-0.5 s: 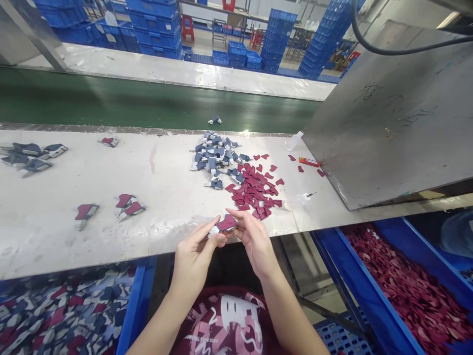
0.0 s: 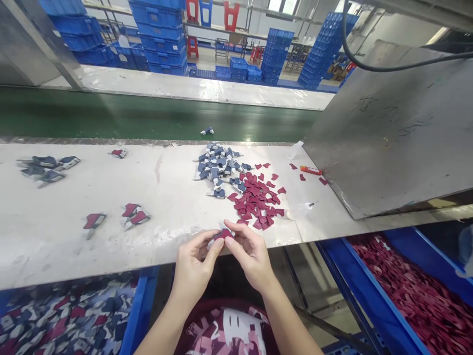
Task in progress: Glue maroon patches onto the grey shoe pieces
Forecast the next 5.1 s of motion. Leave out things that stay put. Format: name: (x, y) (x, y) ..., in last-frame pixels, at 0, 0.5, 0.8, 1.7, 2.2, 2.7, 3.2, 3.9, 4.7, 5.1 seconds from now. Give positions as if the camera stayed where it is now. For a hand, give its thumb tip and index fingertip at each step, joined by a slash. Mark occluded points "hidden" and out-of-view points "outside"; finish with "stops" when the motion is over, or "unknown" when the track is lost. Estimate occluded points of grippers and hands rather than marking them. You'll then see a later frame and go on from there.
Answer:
grey shoe piece with maroon patch: (223, 235) (186, 232) (97, 224) (100, 220) stops
grey shoe piece: (208, 131) (208, 131) (208, 131) (177, 119) (185, 161) (187, 172) (215, 223) stops
translucent glue bottle: (301, 210) (301, 210) (301, 210) (302, 201) (306, 217) (301, 211) (263, 226) (248, 223) (250, 224) (251, 228)
left hand: (223, 240)/(223, 234) (177, 236)/(182, 231) (87, 230)/(91, 227) (174, 127)/(168, 123) (176, 165)/(177, 168) (185, 175)/(184, 173) (213, 226)/(209, 225) stops
right hand: (228, 238)/(223, 225) (223, 234)/(214, 225) (300, 224)/(310, 218) (285, 209)/(287, 201) (284, 218)/(301, 212) (316, 207)/(291, 219) (256, 221)/(253, 219) (238, 220)/(238, 216) (241, 220)/(240, 217) (243, 225)/(242, 221)

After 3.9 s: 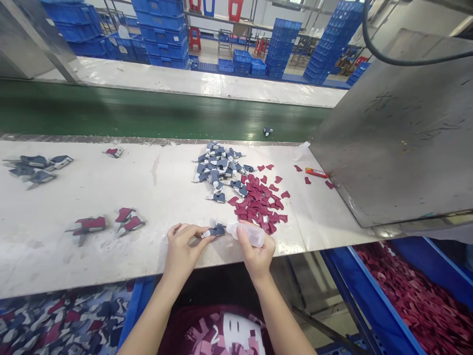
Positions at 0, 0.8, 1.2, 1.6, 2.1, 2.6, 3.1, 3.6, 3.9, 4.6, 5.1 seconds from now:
translucent glue bottle: (250, 234) (252, 235) (253, 239) (255, 238) (246, 237) (245, 238) (252, 241) (257, 239) (282, 226) (307, 221) (303, 207)
grey shoe piece: (268, 131) (268, 131) (268, 131) (268, 131) (268, 131) (268, 131) (268, 131) (268, 131) (268, 131) (180, 122) (214, 162)
left hand: (214, 235)/(209, 233) (214, 236)/(209, 234) (214, 235)/(209, 233) (214, 236)/(208, 233) (214, 236)/(209, 235) (213, 235)/(209, 234) (214, 237)/(209, 235) (214, 236)/(208, 234) (220, 237)/(214, 231) (186, 122)/(173, 132) (219, 164)/(216, 163)
right hand: (239, 229)/(239, 224) (242, 229)/(241, 224) (244, 234)/(243, 229) (244, 233)/(244, 227) (234, 232)/(235, 226) (234, 233)/(233, 230) (242, 235)/(241, 231) (249, 232)/(246, 230) (278, 222)/(283, 220) (297, 211)/(316, 207) (263, 207)/(264, 207)

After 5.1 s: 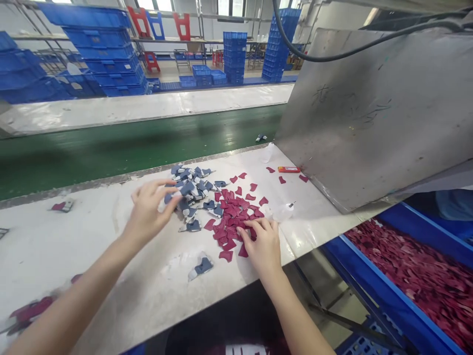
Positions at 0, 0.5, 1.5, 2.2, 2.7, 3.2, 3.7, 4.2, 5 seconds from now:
grey shoe piece: (201, 267) (200, 271) (201, 288) (206, 291) (201, 296) (198, 302) (198, 299) (192, 297) outside
maroon patch: hidden (218, 267) (198, 306) (201, 310) (202, 302) (195, 312) (199, 303) (191, 308) outside
left hand: (179, 197)/(178, 194) (201, 278)/(195, 263) (205, 295)/(200, 280) (203, 297)/(207, 284) (204, 298)/(206, 291) (203, 304)/(207, 285) (199, 303)/(205, 284) (199, 297)/(202, 286) (20, 289)/(31, 287)
right hand: (241, 226)/(242, 225) (227, 257)/(227, 253) (212, 288)/(210, 292) (216, 289)/(210, 281) (212, 291)/(202, 281) (207, 282)/(205, 286) (202, 293)/(207, 286) (204, 285)/(203, 284) (279, 238)/(280, 236)

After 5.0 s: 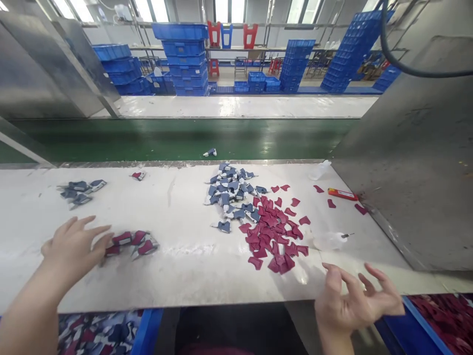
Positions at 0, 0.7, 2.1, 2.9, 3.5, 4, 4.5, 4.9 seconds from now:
translucent glue bottle: (328, 241) (333, 243) (263, 277) (267, 280) (259, 285) (257, 281) (259, 283) (269, 283)
grey shoe piece: (211, 153) (216, 140) (228, 260) stops
left hand: (113, 222)/(116, 224) (202, 144)/(196, 148) (229, 261)/(229, 255) (229, 262)/(229, 256) (230, 263)/(229, 257) stops
right hand: (324, 263)/(324, 262) (308, 244)/(318, 232) (252, 269)/(255, 259) (260, 270)/(261, 263) (252, 276)/(255, 267) (249, 273)/(251, 264) (253, 275)/(252, 267) (265, 274)/(263, 270)

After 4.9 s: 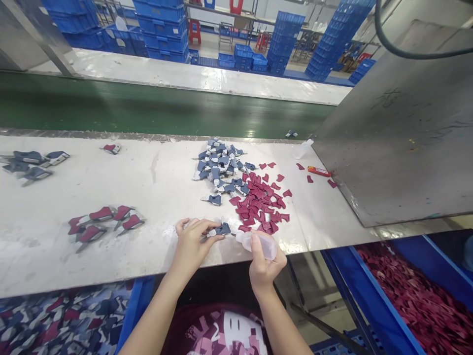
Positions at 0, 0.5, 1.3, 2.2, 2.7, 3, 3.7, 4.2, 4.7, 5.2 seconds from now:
translucent glue bottle: (259, 244) (297, 229) (305, 215) stops
grey shoe piece: (220, 230) (218, 228) (211, 220) (224, 225) (228, 230) (229, 232) (225, 234) (231, 238) (228, 241) (221, 238)
maroon patch: hidden hidden (245, 227) (222, 229) (232, 234) (232, 238) (228, 240) (227, 242) stops
left hand: (223, 234)/(220, 228) (221, 233)/(219, 227) (212, 227)/(212, 218) (221, 237)/(219, 221) (224, 242)/(223, 228) (224, 244)/(227, 228) (214, 244)/(226, 237) (216, 251)/(229, 241) (214, 254)/(226, 241) (210, 250)/(220, 240)
right hand: (255, 237)/(252, 235) (288, 224)/(296, 221) (250, 217)/(254, 218) (228, 229)/(230, 229) (239, 232)/(235, 219) (241, 235)/(233, 231) (233, 243)/(229, 233) (236, 249)/(231, 238) (232, 253)/(227, 242) (222, 248)/(221, 234)

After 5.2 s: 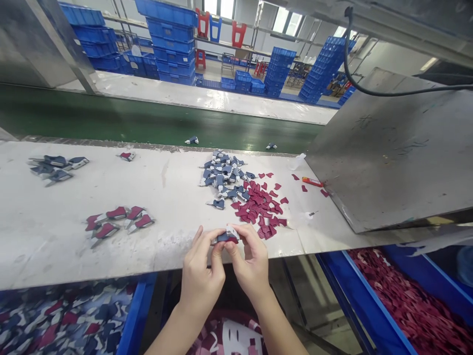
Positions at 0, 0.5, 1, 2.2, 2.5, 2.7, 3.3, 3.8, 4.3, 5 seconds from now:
translucent glue bottle: (302, 220) (302, 220) (302, 220) (302, 220) (302, 220) (302, 220) (296, 223) (263, 247) (254, 243) (256, 242)
grey shoe piece: (225, 237) (225, 230) (223, 227) (123, 200) stops
maroon patch: (228, 244) (221, 235) (226, 228) (120, 200) stops
grey shoe piece: (192, 141) (192, 141) (192, 141) (141, 135) (150, 131) (179, 140) (226, 226) (228, 231) stops
grey shoe piece: (271, 147) (271, 147) (271, 147) (228, 139) (218, 148) hidden hidden hidden hidden hidden
left hand: (218, 242)/(227, 234) (218, 234)/(223, 229) (213, 233)/(218, 222) (138, 139)/(135, 133) (158, 128)/(152, 130) (175, 139)/(175, 141) (221, 233)/(221, 228) stops
right hand: (229, 241)/(228, 229) (224, 228)/(222, 228) (215, 228)/(216, 221) (228, 143)/(230, 139) (225, 161)/(216, 158) (237, 166)/(226, 159) (279, 223)/(284, 211) (251, 240)/(256, 223) (244, 237)/(244, 229) (250, 235)/(249, 228)

